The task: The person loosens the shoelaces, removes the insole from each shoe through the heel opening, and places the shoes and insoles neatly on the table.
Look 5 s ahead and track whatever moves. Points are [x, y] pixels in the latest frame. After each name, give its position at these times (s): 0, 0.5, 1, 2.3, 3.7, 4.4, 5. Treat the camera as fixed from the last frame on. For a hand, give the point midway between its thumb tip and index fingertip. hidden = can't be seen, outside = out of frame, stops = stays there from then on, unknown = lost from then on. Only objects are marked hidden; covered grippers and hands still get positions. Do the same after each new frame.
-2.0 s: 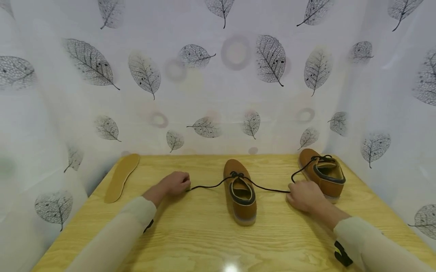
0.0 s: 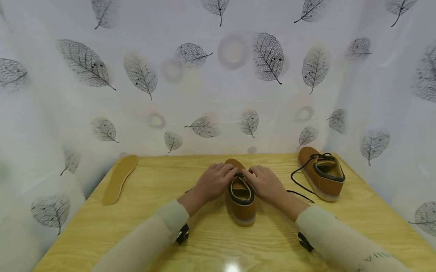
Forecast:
left hand: [235, 175] [235, 175] [232, 174] [225, 176] [224, 178] [212, 180] [203, 187]
right hand: [243, 176] [241, 177] [247, 175] [258, 180] [274, 189] [282, 191] [283, 193]

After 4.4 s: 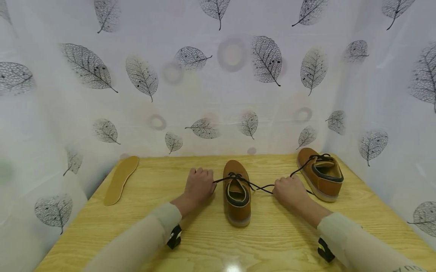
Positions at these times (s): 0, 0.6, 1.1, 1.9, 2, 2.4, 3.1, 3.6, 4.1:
left hand: [212, 180] [203, 187] [191, 189] [176, 190] [174, 191] [161, 192] [149, 192] [158, 191] [175, 189]
right hand: [281, 192] [282, 193] [288, 193] [301, 196] [302, 196] [306, 198] [307, 196] [301, 193] [293, 189]

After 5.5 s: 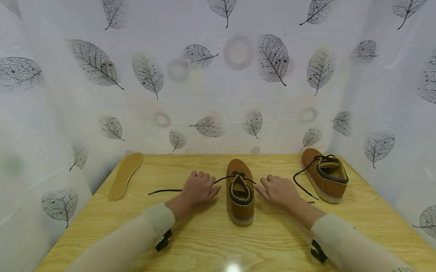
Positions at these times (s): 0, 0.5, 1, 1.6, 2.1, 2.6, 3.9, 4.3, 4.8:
left hand: [214, 187] [221, 186] [233, 180] [234, 178] [229, 178] [220, 179] [237, 171] [237, 168] [244, 187]
right hand: [261, 188] [256, 189] [246, 185] [246, 180] [251, 180] [260, 182] [247, 177] [250, 181] [253, 184]

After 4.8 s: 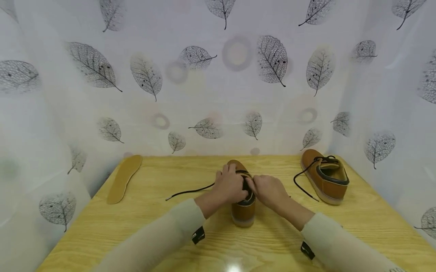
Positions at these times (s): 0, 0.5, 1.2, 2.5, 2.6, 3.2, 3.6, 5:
left hand: [244, 189] [248, 189] [252, 190] [246, 185] [246, 184] [239, 188] [238, 181] [232, 178]

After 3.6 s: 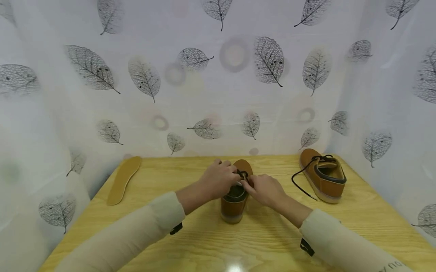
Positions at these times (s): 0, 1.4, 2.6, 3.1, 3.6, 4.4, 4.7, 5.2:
brown leather shoe: [236, 192] [238, 192] [243, 193] [243, 193] [243, 193] [242, 193] [246, 193] [254, 179]
black shoelace: [243, 175] [241, 173] [243, 175] [243, 174] [234, 178] [221, 183] [244, 171] [250, 161]
tan insole: hidden [236, 181] [241, 188] [245, 187] [244, 182] [235, 165] [224, 167] [212, 174]
left hand: [236, 181] [230, 178] [234, 185] [235, 182] [234, 182] [221, 161] [213, 162] [201, 165]
right hand: [248, 188] [250, 185] [249, 184] [249, 184] [248, 183] [251, 182] [253, 179] [267, 170]

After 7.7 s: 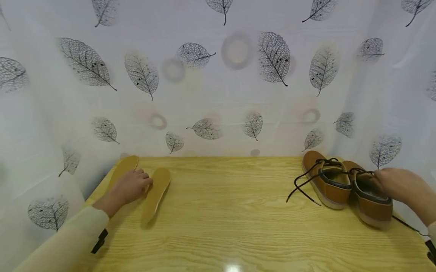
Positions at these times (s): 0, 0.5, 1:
left hand: [149, 184] [159, 200] unknown

